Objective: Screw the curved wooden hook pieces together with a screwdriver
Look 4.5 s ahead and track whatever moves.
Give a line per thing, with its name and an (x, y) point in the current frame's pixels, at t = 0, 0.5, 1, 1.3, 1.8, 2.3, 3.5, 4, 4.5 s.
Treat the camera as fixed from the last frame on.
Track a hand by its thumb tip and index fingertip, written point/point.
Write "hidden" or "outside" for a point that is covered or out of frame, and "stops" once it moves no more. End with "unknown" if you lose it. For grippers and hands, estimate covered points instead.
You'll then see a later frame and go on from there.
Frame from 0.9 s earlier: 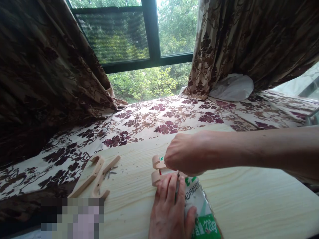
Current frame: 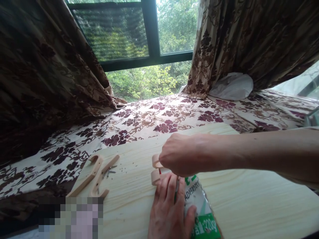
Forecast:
left hand: (190, 205)/(184, 179) (187, 202)/(184, 179) (192, 215)/(180, 183) (192, 211)/(181, 182) (193, 209)/(183, 182) stops
right hand: (175, 165)/(178, 169) (178, 166)/(177, 168) (187, 156)/(181, 161) (184, 163)/(185, 169) (184, 165)/(185, 171) (185, 164)/(183, 171) (182, 162)/(183, 168) stops

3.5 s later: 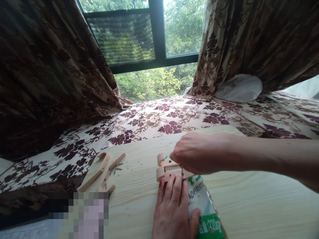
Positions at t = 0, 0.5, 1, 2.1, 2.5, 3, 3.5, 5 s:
right hand: (187, 160)/(188, 166) (187, 161)/(187, 167) (189, 160)/(188, 167) (186, 163)/(187, 167) (186, 161)/(188, 168) (185, 163)/(188, 168) (181, 164)/(186, 169) (191, 159)/(189, 160)

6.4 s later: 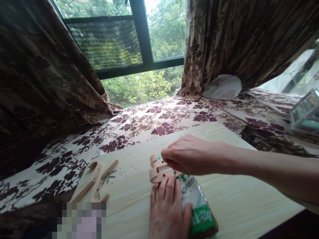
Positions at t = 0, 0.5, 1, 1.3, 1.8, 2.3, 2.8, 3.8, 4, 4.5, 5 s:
right hand: (172, 161)/(175, 163) (172, 161)/(175, 164) (174, 160)/(179, 162) (172, 159)/(177, 159) (172, 158)/(178, 158) (174, 158)/(180, 161) (175, 157)/(181, 160) (177, 161)/(177, 164) (178, 162)/(176, 167) (178, 160)/(177, 164) (179, 159)/(178, 163)

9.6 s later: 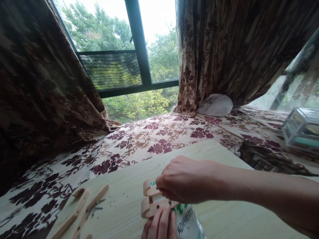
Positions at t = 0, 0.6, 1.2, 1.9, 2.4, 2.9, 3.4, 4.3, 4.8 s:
black-handled screwdriver: (169, 199) (168, 192) (169, 188) (169, 192) (170, 191) (169, 195) (168, 191) stops
right hand: (171, 191)/(172, 195) (169, 193)/(169, 193) (171, 188)/(174, 189) (174, 190)/(174, 194) (172, 189)/(175, 191) (168, 186)/(174, 188) (168, 186)/(175, 189) (170, 190)/(170, 196) (168, 191)/(172, 190)

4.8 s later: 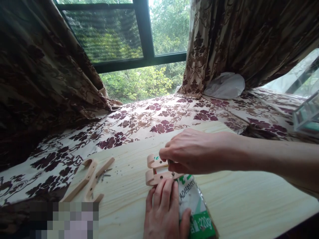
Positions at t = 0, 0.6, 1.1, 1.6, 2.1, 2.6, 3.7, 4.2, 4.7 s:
black-handled screwdriver: (171, 165) (172, 166) (172, 164) (172, 167) (171, 167) (169, 167) (172, 166) (171, 165) (196, 157)
left hand: (183, 207)/(177, 183) (183, 208)/(177, 184) (183, 208)/(177, 184) (183, 207)/(177, 184) (185, 208)/(176, 184) (185, 208)/(176, 185) (184, 208)/(176, 184) (183, 206)/(176, 183) (153, 200)/(147, 194)
right hand: (171, 164)/(176, 164) (176, 163)/(177, 166) (174, 161)/(179, 162) (173, 159)/(179, 161) (174, 161)/(180, 163) (170, 161)/(175, 163) (173, 160)/(182, 162) (173, 161)/(179, 165) (197, 158)/(193, 160)

